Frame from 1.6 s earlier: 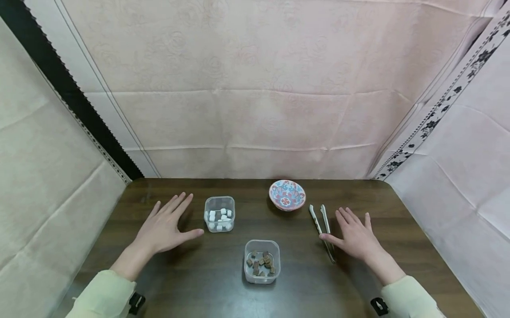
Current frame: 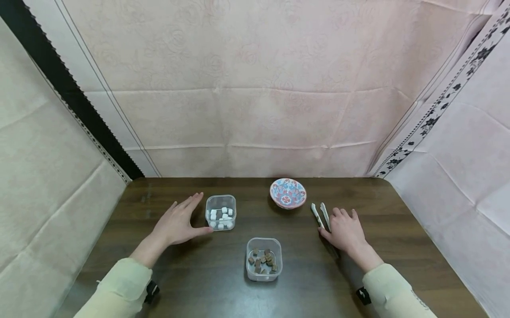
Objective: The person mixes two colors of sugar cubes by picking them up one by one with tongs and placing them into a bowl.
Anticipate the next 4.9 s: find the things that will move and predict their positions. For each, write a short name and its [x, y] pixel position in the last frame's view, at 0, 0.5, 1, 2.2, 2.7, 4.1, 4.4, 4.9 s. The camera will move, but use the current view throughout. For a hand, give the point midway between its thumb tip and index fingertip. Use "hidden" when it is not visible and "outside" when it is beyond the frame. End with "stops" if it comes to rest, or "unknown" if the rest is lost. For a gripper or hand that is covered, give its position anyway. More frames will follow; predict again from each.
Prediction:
white-tipped metal tongs: [325, 225] [326, 225] [327, 225] [321, 216] [323, 215] [312, 207] [309, 208] [299, 204]
right hand: [325, 228] [327, 229] [328, 229] [318, 221] [318, 216] [309, 212] [308, 216] [300, 213]

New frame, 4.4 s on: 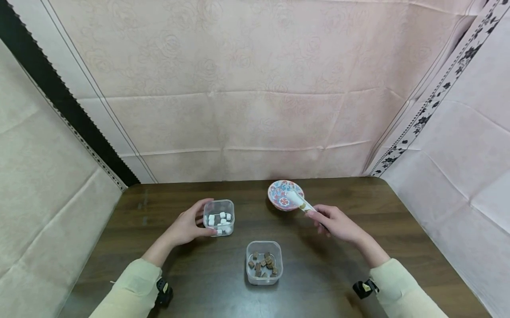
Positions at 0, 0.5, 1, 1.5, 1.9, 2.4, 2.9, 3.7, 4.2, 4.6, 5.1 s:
white-tipped metal tongs: [308, 208] [297, 205] [284, 200] [272, 195] [261, 195] [239, 202] [228, 207] [216, 210] [215, 211] [216, 211] [216, 215]
right hand: [306, 217] [299, 214] [290, 210] [280, 203] [268, 200] [248, 203] [234, 206] [221, 206] [221, 207] stops

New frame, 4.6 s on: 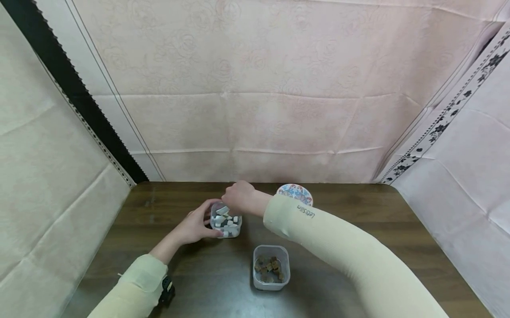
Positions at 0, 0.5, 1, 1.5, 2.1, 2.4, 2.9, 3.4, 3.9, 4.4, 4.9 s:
white-tipped metal tongs: [224, 212] [224, 216] [225, 214] [224, 216] [220, 218] [219, 218] [220, 218] [224, 218] [237, 210] [267, 202] [290, 193]
white sugar cube: [218, 223] [218, 223] [218, 223] hidden hidden hidden hidden hidden [220, 218] [249, 204] [275, 196]
right hand: [230, 209] [229, 212] [230, 210] [229, 213] [226, 215] [225, 216] [226, 217] [229, 215] [245, 212] [276, 204] [299, 197]

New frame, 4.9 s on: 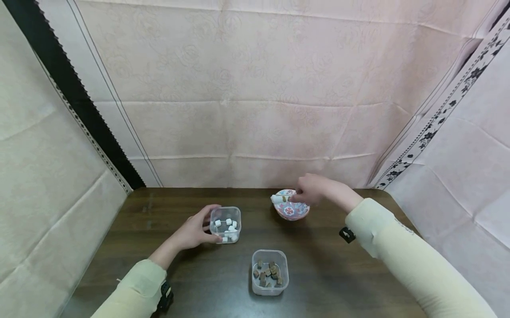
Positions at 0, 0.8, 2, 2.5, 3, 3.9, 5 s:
white-tipped metal tongs: [288, 197] [291, 198] [257, 203] [236, 217] [228, 219] [223, 221] [229, 217]
right hand: [297, 201] [298, 202] [267, 205] [243, 218] [234, 218] [227, 218] [234, 216]

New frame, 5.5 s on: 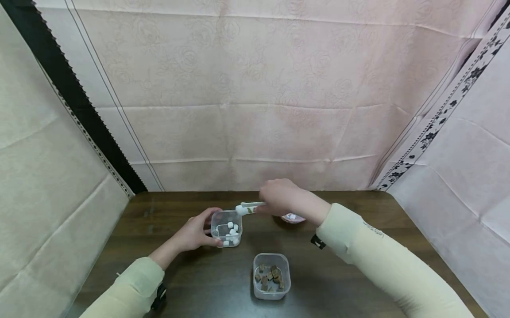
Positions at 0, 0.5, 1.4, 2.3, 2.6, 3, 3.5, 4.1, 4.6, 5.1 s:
white-tipped metal tongs: [254, 208] [283, 203] [296, 203] [296, 200] [287, 198] [269, 203] [248, 212] [234, 221] [230, 224] [225, 225]
white sugar cube: [238, 209] [267, 205] hidden hidden hidden hidden hidden hidden hidden hidden
right hand: [261, 211] [292, 206] [304, 209] [305, 203] [298, 200] [280, 205] [256, 213] [240, 218] [236, 219] [231, 221]

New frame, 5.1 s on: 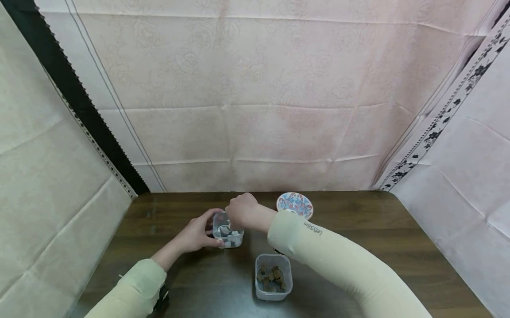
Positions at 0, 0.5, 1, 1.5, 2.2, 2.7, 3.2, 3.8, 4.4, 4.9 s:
white-tipped metal tongs: [226, 225] [229, 224] [226, 226] [227, 227] [225, 227] [225, 227] [225, 228] [233, 219] [263, 211] [291, 206]
white sugar cube: hidden hidden hidden hidden hidden hidden hidden [221, 225] [246, 213] [275, 207]
right hand: [233, 221] [236, 220] [231, 222] [233, 221] [232, 223] [230, 222] [226, 222] [238, 219] [271, 213] [300, 208]

